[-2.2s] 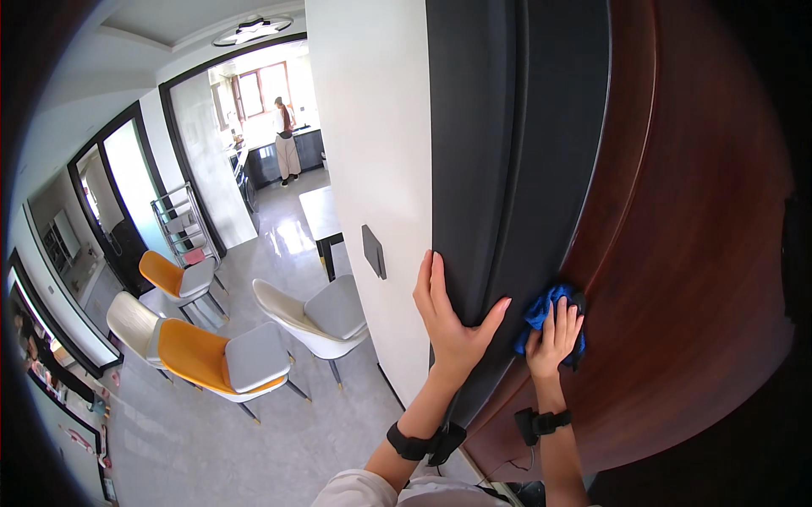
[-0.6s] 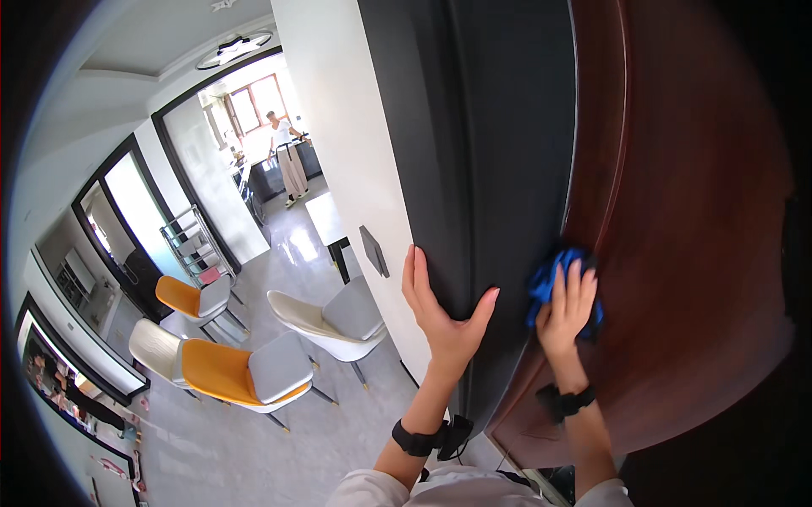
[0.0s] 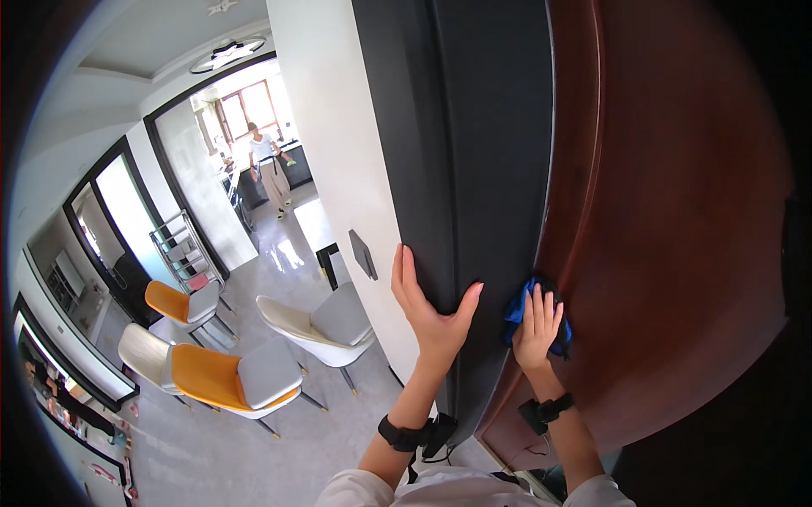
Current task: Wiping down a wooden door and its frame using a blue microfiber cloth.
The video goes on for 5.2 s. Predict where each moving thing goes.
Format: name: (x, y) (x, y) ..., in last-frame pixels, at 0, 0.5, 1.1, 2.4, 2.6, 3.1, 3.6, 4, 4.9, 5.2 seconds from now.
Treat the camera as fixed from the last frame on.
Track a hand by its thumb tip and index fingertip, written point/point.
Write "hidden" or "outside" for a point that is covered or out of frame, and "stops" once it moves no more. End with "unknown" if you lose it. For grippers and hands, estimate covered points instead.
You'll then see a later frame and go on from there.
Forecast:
blue microfiber cloth: (535, 313) (569, 153) (549, 281) (538, 129) (533, 208) (481, 113) (471, 291) (466, 205) outside hidden
left hand: (471, 285)/(406, 251) (472, 289)/(404, 254) (463, 286)/(402, 251) (277, 416)/(269, 404) (289, 417)/(282, 406) (298, 409)/(293, 397) (309, 405)/(305, 393) (297, 409)/(293, 398) (310, 399)/(308, 391) (324, 391)/(321, 383)
right hand: (529, 315)/(530, 291) (575, 163)/(575, 109) (545, 278)/(537, 241) (539, 124)/(553, 101) (529, 208)/(548, 176) (479, 81)/(496, 34) (463, 291)/(490, 249) outside outside unknown

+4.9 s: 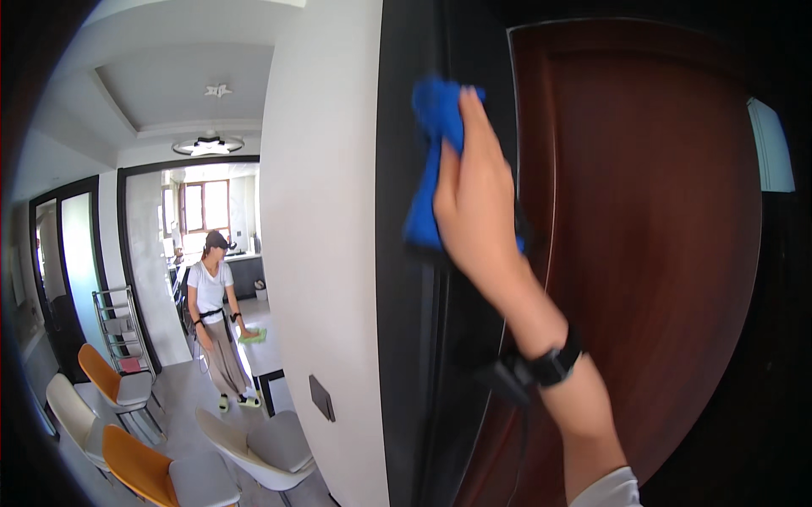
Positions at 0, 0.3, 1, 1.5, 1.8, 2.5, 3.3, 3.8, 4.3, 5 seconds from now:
blue microfiber cloth: (441, 158) (418, 22) (422, 118) (431, 167) (419, 452) (411, 430) (444, 453) (461, 418) (443, 497) (454, 491)
left hand: outside outside outside outside outside outside outside outside outside outside/(290, 503)
right hand: (455, 147)/(474, 98) outside (428, 103)/(436, 60) (406, 167)/(428, 107) (417, 451)/(411, 433) (395, 445)/(385, 424) (437, 460)/(461, 442) (441, 432)/(453, 408) (439, 498)/(456, 483) (444, 491)/(461, 476)

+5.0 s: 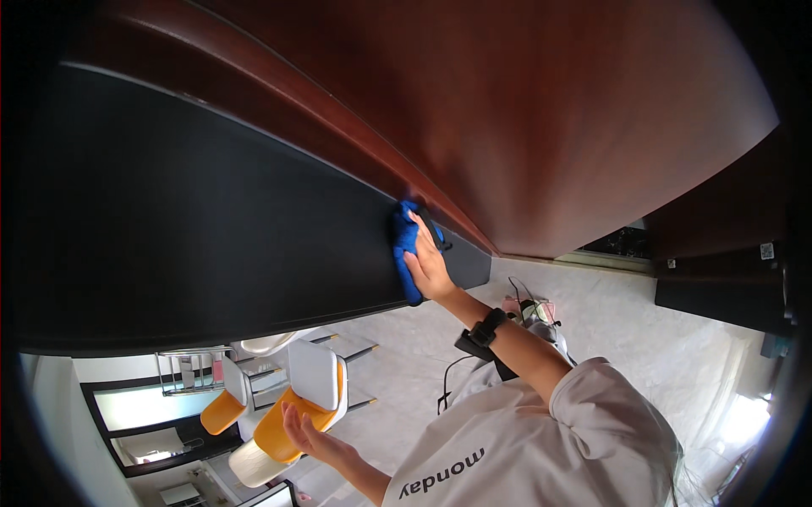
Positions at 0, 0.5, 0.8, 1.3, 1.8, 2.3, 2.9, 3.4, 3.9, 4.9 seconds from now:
blue microfiber cloth: (411, 246) (262, 233) (403, 249) (369, 238) (427, 257) (432, 264) (436, 255) (447, 245) (466, 241) (441, 244)
left hand: (304, 417)/(291, 407) (270, 369)/(214, 360) (273, 326)/(215, 342) (278, 330)/(226, 341) (286, 323)/(224, 328) (291, 322)/(229, 340) (316, 289)/(236, 321) (308, 275)/(220, 308) (377, 280)/(319, 289) (341, 406)/(355, 407)
right hand: (401, 255)/(401, 222) (230, 296)/(195, 256) (391, 265)/(389, 227) (352, 275)/(340, 235) (416, 266)/(422, 235) (428, 267)/(437, 245) (433, 257)/(442, 237) (444, 250)/(452, 231) (462, 243)/(454, 234) (439, 250)/(440, 233)

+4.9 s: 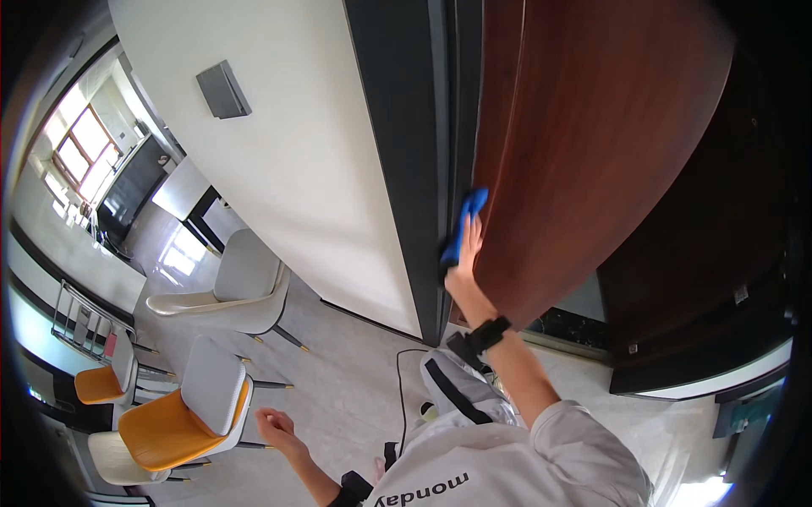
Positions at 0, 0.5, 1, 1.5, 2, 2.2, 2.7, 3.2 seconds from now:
blue microfiber cloth: (464, 224) (433, 204) (434, 8) (437, 237) (424, 21) (416, 190) (427, 71) (433, 282)
left hand: (254, 409)/(274, 418) (250, 435)/(264, 422) (249, 455)/(256, 447) (253, 451)/(261, 443) (271, 460)/(283, 455) (284, 467)/(296, 460) (284, 466)/(298, 456) (265, 469)/(279, 460)
right hand: (461, 231)/(467, 213) (434, 207)/(442, 180) outside (436, 242)/(416, 230) outside (405, 193)/(384, 169) (413, 68)/(386, 28) (433, 286)/(416, 271)

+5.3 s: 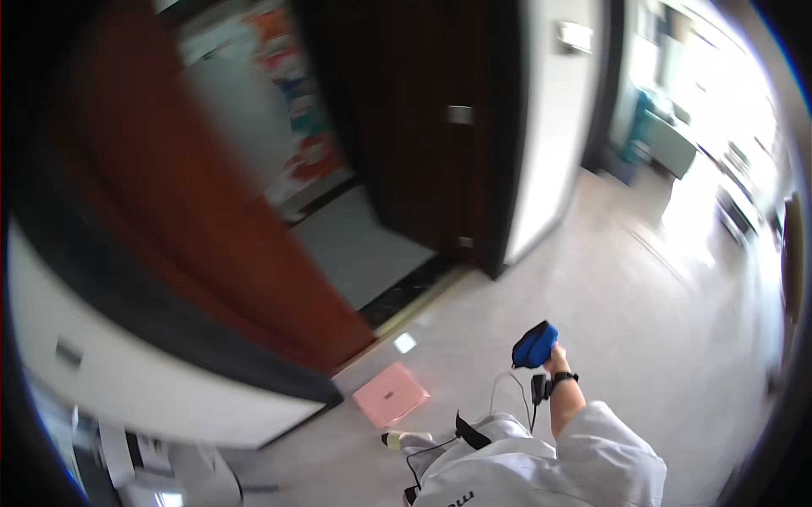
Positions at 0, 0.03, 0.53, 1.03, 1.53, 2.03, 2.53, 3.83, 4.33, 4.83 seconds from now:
blue microfiber cloth: (534, 345) (560, 352) (621, 482) (544, 504) outside hidden hidden hidden hidden hidden
left hand: (383, 471)/(381, 470) (380, 467)/(378, 466) (370, 457)/(365, 454) outside outside unknown
right hand: (549, 344)/(539, 345) (569, 350)/(559, 351) (619, 459)/(610, 462) (551, 410)/(549, 409) outside unknown

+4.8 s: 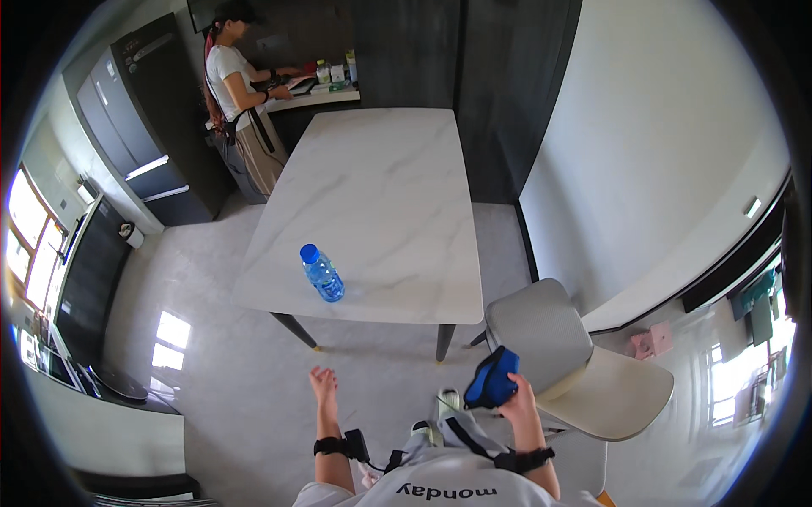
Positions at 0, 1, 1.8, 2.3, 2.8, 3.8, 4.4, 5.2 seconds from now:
blue microfiber cloth: (492, 379) (427, 236) stops
clear blue plastic water bottle: (322, 275) (326, 273) (358, 206) (374, 202) (369, 214) (396, 226) (378, 188) (354, 132)
blue bottle cap: (310, 253) (314, 251) (355, 153) (368, 139) (352, 116) hidden (453, 93) (508, 170)
left hand: (332, 373)/(321, 367) (347, 291)/(325, 281) (385, 265)/(358, 238) (402, 282)/(387, 244) (375, 313)/(408, 281) (373, 296)/(408, 261) (380, 266)/(380, 219) (380, 192)/(353, 163)
right hand: (511, 374)/(503, 369) (445, 257)/(443, 256) (375, 211)/(395, 200) (395, 214)/(410, 204) (420, 253)/(408, 220) (461, 203)/(433, 155) (467, 215)/(486, 180) (519, 230)/(547, 212)

